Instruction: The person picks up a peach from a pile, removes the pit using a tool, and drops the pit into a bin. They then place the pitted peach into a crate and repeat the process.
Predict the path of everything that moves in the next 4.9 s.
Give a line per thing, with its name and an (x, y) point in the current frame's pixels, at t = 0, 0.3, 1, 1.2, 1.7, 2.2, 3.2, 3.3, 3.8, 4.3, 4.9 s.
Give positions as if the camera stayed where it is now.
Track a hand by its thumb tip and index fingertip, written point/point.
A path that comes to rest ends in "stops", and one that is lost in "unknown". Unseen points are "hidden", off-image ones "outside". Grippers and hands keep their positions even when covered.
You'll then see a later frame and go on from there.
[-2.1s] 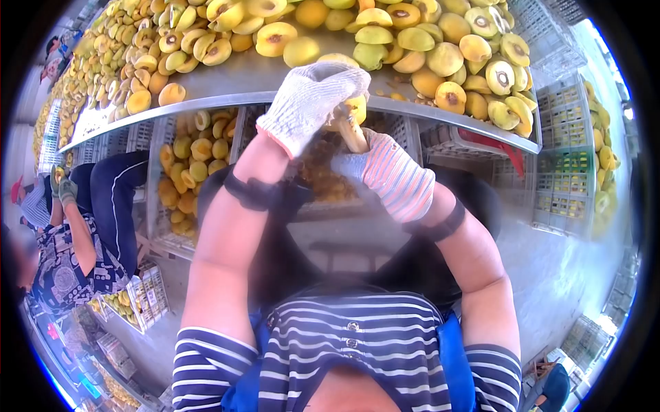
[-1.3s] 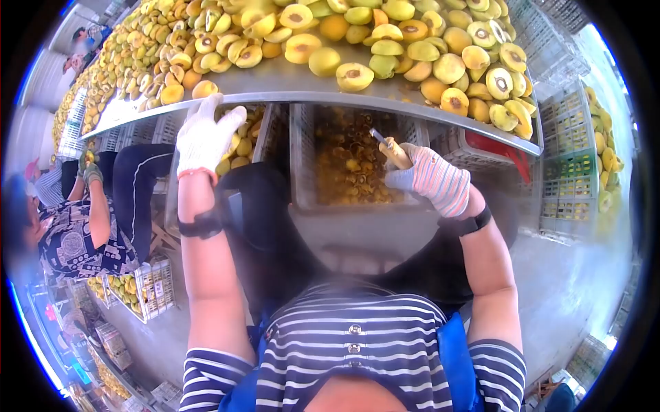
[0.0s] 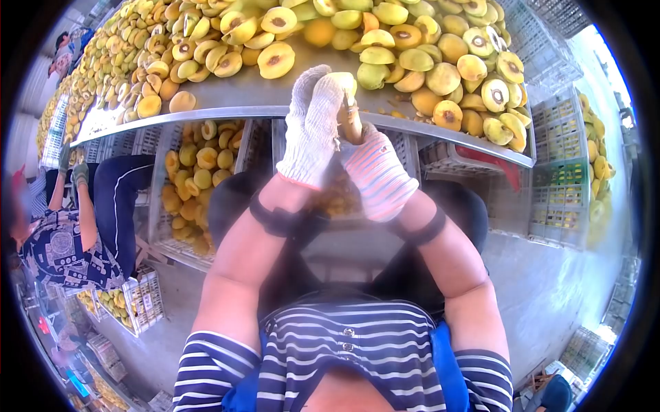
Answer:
wooden-handled pitting tool: (351, 119) (346, 124) (374, 150) (404, 142) (407, 133) (405, 100) (364, 129) (365, 138) (369, 142) (367, 149) (366, 147)
yellow peach half: (339, 89) (327, 107) (299, 121) (189, 162) hidden hidden hidden hidden hidden hidden hidden
yellow peach half: (345, 90) (345, 90) (345, 90) (345, 90) (345, 90) (380, 92) (356, 106) (372, 112) (403, 125) (399, 134) (371, 124)
left hand: (331, 82)/(330, 70) (319, 73)/(330, 72) (273, 79)/(304, 84) (178, 123)/(190, 121) (316, 95)/(292, 65) (382, 117)/(378, 63) (335, 79)/(355, 76) (358, 91)/(363, 82) (393, 98)/(396, 98) (394, 100)/(395, 101) (375, 89)/(376, 92)
right hand: (329, 139)/(332, 130) (326, 144)/(329, 144) (367, 179)/(367, 169) (391, 170)/(396, 163) (399, 163)/(395, 151) (380, 113)/(374, 113) (363, 171)/(355, 168) (359, 165)/(355, 168) (376, 138)/(365, 166) (358, 175)/(350, 168) (350, 174)/(341, 169)

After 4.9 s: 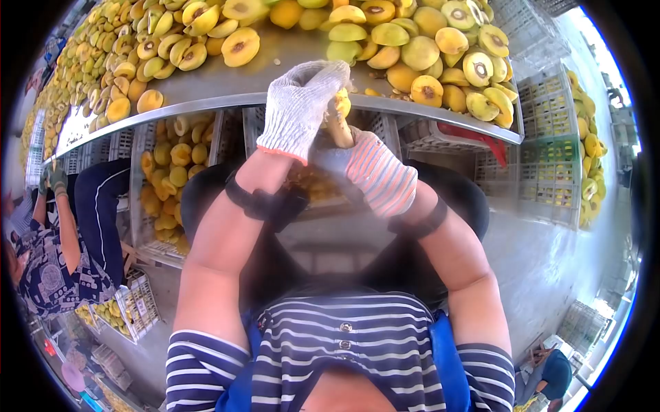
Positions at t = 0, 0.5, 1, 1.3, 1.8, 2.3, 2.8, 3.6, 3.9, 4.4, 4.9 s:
wooden-handled pitting tool: (339, 130) (335, 136) (357, 170) (358, 162) (391, 70) (332, 100) (327, 101) (347, 153) (392, 103) (377, 90) (345, 84)
large yellow peach half: (240, 47) (240, 47) (240, 47) (246, 43) (347, 83) (315, 77) (311, 77) (225, 119) hidden hidden hidden
left hand: (342, 66)/(345, 70) (348, 78)/(354, 79) (168, 127)/(155, 115) (256, 59)/(236, 34) (314, 78)/(318, 47) (280, 52)/(313, 49) (293, 59)/(300, 49) (201, 97)/(222, 86) (319, 60)/(272, 28) (354, 104)/(364, 75) (315, 92)/(324, 75)
right hand: (323, 160)/(314, 154) (321, 170)/(322, 168) (368, 187)/(364, 181) (364, 177)/(364, 158) (357, 88)/(352, 78) (318, 129)/(328, 101) (312, 130)/(313, 104) (348, 177)/(354, 158) (373, 127)/(389, 117) (346, 115)/(364, 99) (325, 106)/(335, 86)

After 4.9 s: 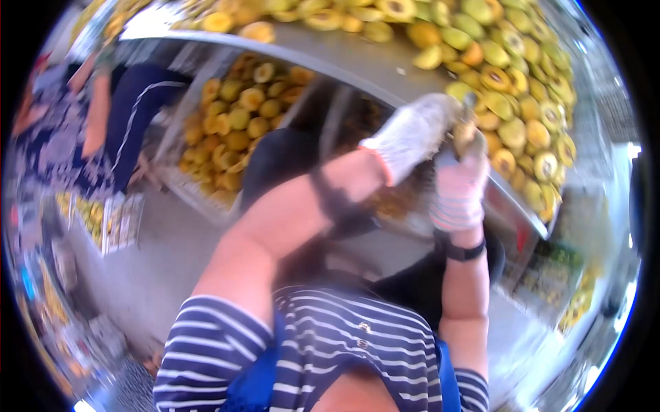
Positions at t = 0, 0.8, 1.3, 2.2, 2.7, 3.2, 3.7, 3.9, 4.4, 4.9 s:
wooden-handled pitting tool: (464, 129) (431, 154) (437, 172) (454, 183) (466, 143) (429, 138) (436, 144) (424, 152) (433, 167) (442, 199)
green peach half: hidden (452, 129) (454, 148) hidden hidden hidden hidden hidden hidden hidden
yellow peach half: (428, 58) (428, 58) (428, 58) (439, 85) (448, 114) (420, 108) (425, 114) (427, 123) (439, 141) (418, 132)
left hand: (445, 122)/(455, 113) (449, 90)/(455, 106) (464, 112)/(468, 131) (433, 85)/(441, 63) (471, 114)/(478, 90) (448, 101)/(452, 95) (443, 98)/(452, 102) (459, 106)/(455, 117) (466, 109)/(464, 125) (429, 78)/(451, 112)
right hand: (440, 136)/(454, 125) (407, 166)/(405, 155) (429, 196)/(420, 194) (453, 201)/(463, 193) (458, 148)/(450, 133) (416, 153)/(439, 126) (419, 159)/(441, 137) (410, 171)/(425, 158) (420, 181)/(414, 179) (439, 226)/(425, 221)

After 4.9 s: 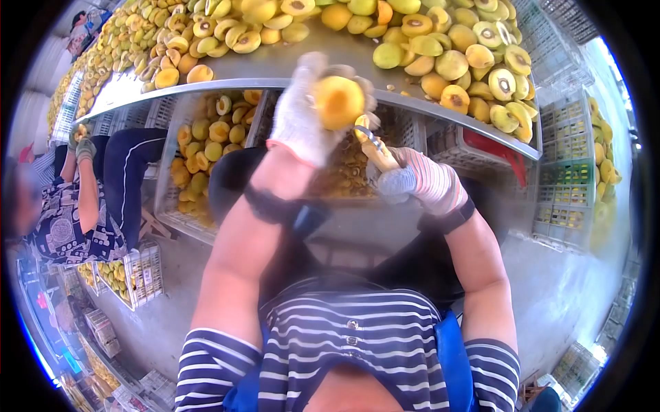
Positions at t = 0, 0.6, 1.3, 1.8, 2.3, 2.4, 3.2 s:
wooden-handled pitting tool: (376, 150) (426, 119) (355, 99) (356, 101) (393, 134) (414, 109) (438, 78)
green peach half: (388, 55) (402, 54) (344, 68) (357, 76) (269, 90) hidden hidden
yellow peach half: hidden hidden (402, 54) (402, 54) (402, 54) (402, 54) (399, 91)
left hand: (309, 52)/(347, 70) (403, 61)/(396, 38) (323, 42)/(347, 48) (348, 46)/(368, 61) (270, 57)/(273, 63) (272, 68)/(241, 53) (381, 75)/(377, 51)
right hand: (379, 176)/(371, 179) (417, 135)/(433, 134) (334, 115)/(339, 116) (344, 125)/(344, 134) (389, 158)/(395, 148) (399, 129)/(402, 129) (409, 85)/(407, 85)

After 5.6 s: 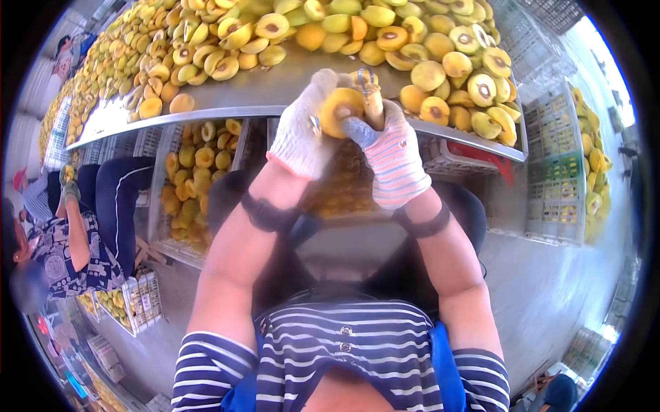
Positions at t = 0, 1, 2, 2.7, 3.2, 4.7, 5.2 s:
wooden-handled pitting tool: (372, 102) (356, 130) (343, 128) (329, 150) (372, 168) (390, 107) (336, 125)
orange-yellow peach half: (341, 111) (338, 108) (386, 110) (386, 146) (390, 140) hidden hidden
yellow peach half: hidden (375, 76) (375, 76) (375, 76) (375, 76) (356, 116) (322, 102)
left hand: (341, 94)/(345, 82) (321, 63)/(348, 83) (368, 79)/(377, 76) (393, 113)/(388, 125) (382, 90)/(399, 116) (337, 87)/(353, 85) (316, 76)/(321, 76)
right hand: (348, 115)/(360, 105) (357, 144)/(370, 136) (347, 144)/(345, 145) (323, 184)/(321, 178) (371, 202)/(365, 205) (357, 126)/(375, 106) (329, 153)/(318, 136)

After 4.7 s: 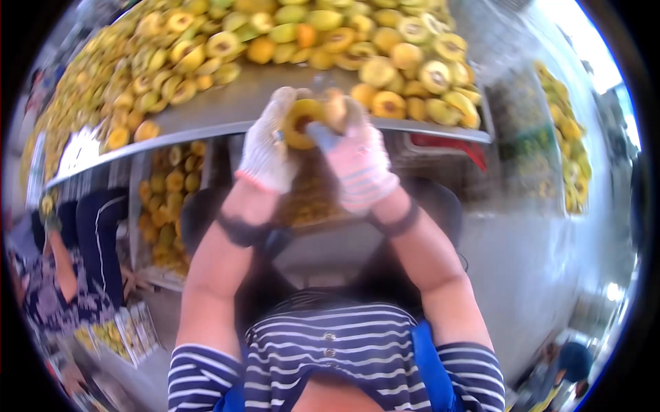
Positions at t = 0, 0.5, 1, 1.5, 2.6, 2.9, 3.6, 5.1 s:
wooden-handled pitting tool: (335, 109) (288, 135) (287, 153) (321, 183) (297, 125) (282, 136) (294, 147) (300, 93)
yellow peach half: (304, 124) (267, 115) (275, 125) (196, 147) hidden hidden hidden hidden
orange peach half: (364, 97) (364, 97) (364, 97) (364, 97) (269, 114) (259, 114) (292, 116) hidden
orange peach half: (388, 106) (388, 106) (388, 106) (388, 106) (388, 106) (388, 106) (388, 106) (270, 127)
left hand: (281, 98)/(298, 93) (257, 91)/(265, 89) (261, 88)/(276, 95) (173, 112)/(202, 114) (237, 78)/(275, 85) (231, 81)/(258, 92) (262, 79)/(297, 93) (260, 96)/(271, 97)
right hand: (305, 133)/(320, 111) (284, 163)/(271, 148) (268, 178)/(266, 177) (333, 200)/(339, 185) (284, 148)/(301, 129) (271, 160)/(282, 145) (290, 179)/(291, 175) (276, 123)/(282, 110)

